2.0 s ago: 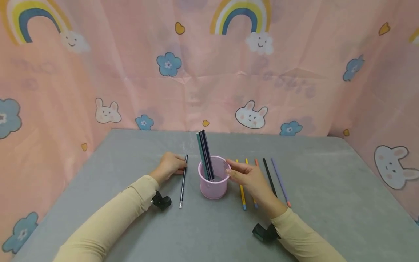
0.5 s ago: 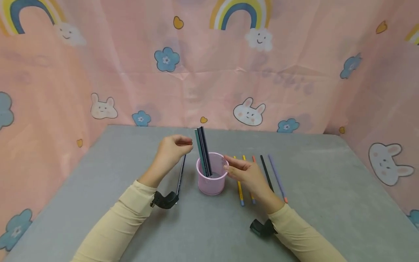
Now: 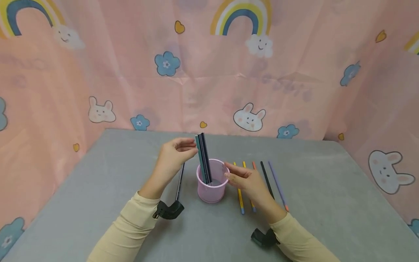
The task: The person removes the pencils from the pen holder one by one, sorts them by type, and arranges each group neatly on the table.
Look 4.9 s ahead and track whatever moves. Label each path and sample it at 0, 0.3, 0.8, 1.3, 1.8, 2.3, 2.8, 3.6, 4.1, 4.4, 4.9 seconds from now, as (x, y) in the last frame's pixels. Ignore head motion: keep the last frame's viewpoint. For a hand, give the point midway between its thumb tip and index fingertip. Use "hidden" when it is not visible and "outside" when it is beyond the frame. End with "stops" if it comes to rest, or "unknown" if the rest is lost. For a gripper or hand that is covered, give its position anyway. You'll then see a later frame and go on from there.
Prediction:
green pencil with white eraser: (200, 159) (200, 159) (200, 159) (199, 158) (197, 155) (195, 152) (195, 140) (175, 161) (169, 174) (168, 179) (169, 182)
left hand: (203, 146) (206, 147) (208, 149) (205, 147) (199, 140) (196, 137) (195, 124) (184, 140) (180, 155) (180, 159) (180, 163)

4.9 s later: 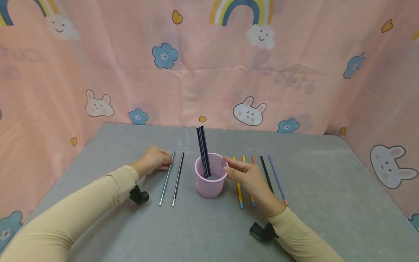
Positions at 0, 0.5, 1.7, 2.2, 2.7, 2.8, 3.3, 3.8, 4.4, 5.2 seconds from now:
dark pencil with white eraser: (201, 152) (201, 152) (201, 152) (201, 152) (202, 155) (202, 154) (202, 154) (199, 152) (196, 148) (190, 138)
left hand: (179, 159) (177, 161) (201, 133) (205, 138) (209, 142) (209, 143) (209, 145) (205, 141) (202, 136) (193, 125)

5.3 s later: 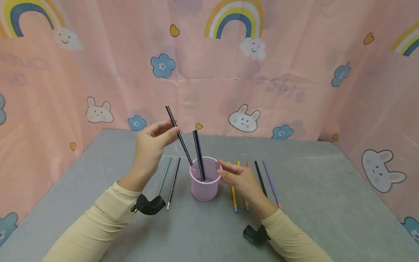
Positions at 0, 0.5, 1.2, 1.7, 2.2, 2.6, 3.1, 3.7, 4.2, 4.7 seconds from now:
dark pencil with white eraser: (181, 138) (169, 147) (157, 164) (154, 173) (152, 178) (152, 181) stops
left hand: (185, 127) (174, 131) (170, 147) (168, 156) (166, 162) (166, 167) (168, 161) (194, 146) (202, 142) (205, 142)

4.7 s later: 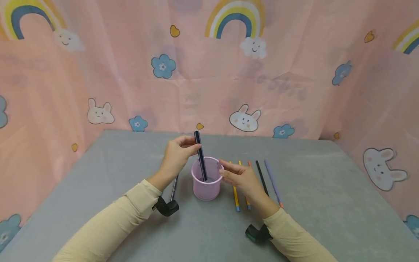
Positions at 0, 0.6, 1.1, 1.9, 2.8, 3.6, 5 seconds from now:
dark pencil with white eraser: (199, 156) (196, 151) (187, 140) (170, 132) (157, 153) (152, 169) (146, 180)
left hand: (206, 142) (202, 135) (192, 124) (172, 114) (165, 131) (167, 148) (161, 165)

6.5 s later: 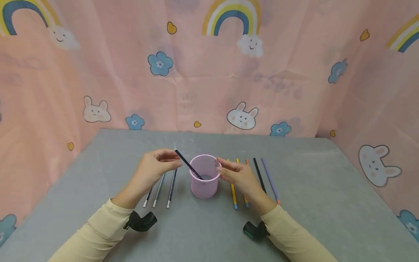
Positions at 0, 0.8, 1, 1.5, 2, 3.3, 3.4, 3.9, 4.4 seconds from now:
dark pencil with white eraser: (189, 165) (190, 165) (190, 164) (191, 159) (176, 140) (141, 141) (140, 143) (136, 156) (133, 168)
left hand: (187, 160) (198, 160) (196, 161) (194, 150) (178, 129) (148, 124) (147, 126) (147, 138) (148, 150)

